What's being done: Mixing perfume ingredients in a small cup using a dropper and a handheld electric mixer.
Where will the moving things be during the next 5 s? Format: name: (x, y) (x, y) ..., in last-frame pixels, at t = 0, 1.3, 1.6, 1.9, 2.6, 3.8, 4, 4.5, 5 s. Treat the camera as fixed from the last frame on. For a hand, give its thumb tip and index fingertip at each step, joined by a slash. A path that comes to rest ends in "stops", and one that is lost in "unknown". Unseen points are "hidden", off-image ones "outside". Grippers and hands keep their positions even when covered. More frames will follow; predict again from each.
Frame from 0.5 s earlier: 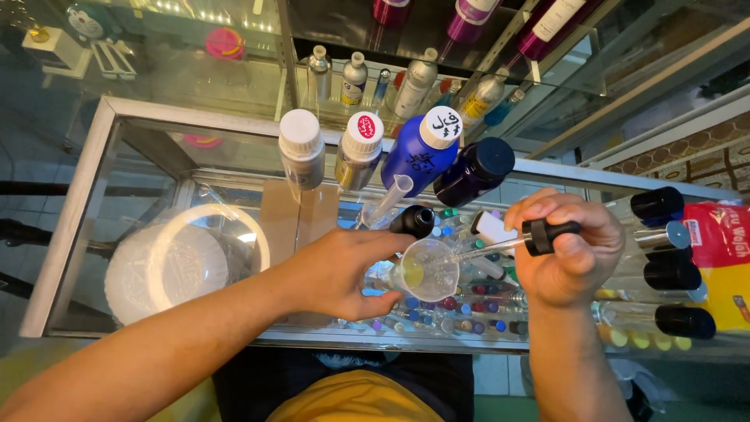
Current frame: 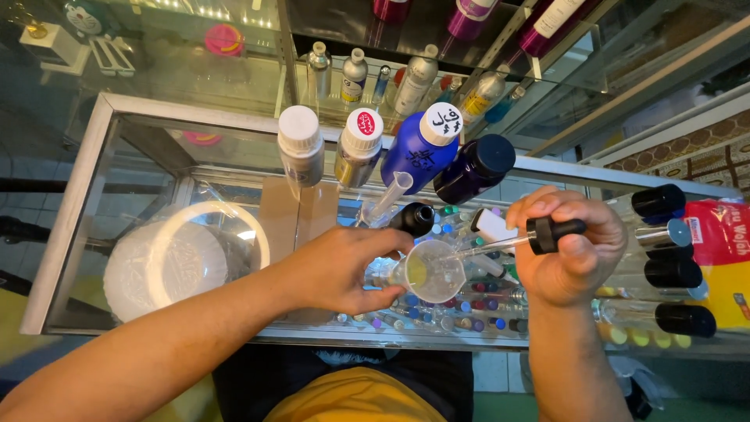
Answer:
glass dropper with black cap and bulb: (534, 237) (540, 241) (538, 244) (536, 245) (497, 205) (441, 212) (465, 215) (497, 205) (546, 219)
small clear plastic measuring cup: (431, 271) (431, 271) (433, 272) (433, 273) (424, 282) (423, 284) (423, 282) (421, 268) (423, 263)
left hand: (400, 294)/(412, 252) (396, 292)/(423, 249) (401, 293)/(423, 250) (402, 294)/(422, 251) (397, 302)/(409, 265) (397, 303)/(413, 269) (395, 301)/(415, 269) (396, 290)/(415, 252) (399, 288)/(412, 246)
right hand: (564, 236)/(558, 217) (572, 240)/(567, 222) (571, 240)/(564, 225) (570, 241)/(563, 223) (516, 205)/(524, 195) (447, 212)/(454, 197) (470, 219)/(481, 199) (516, 208)/(522, 191) (579, 223)/(570, 201)

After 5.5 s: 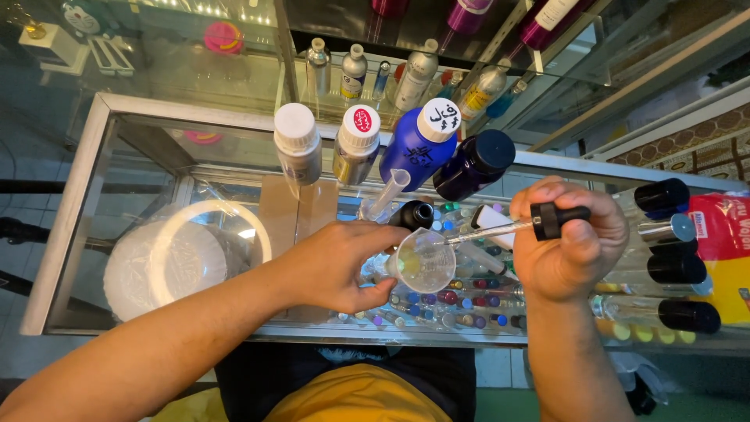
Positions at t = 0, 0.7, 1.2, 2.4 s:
glass dropper with black cap and bulb: (537, 222) (538, 226) (535, 230) (530, 237)
left hand: (387, 285)/(412, 243) (400, 288)/(418, 245) (405, 290)/(414, 245) (405, 292)/(419, 248)

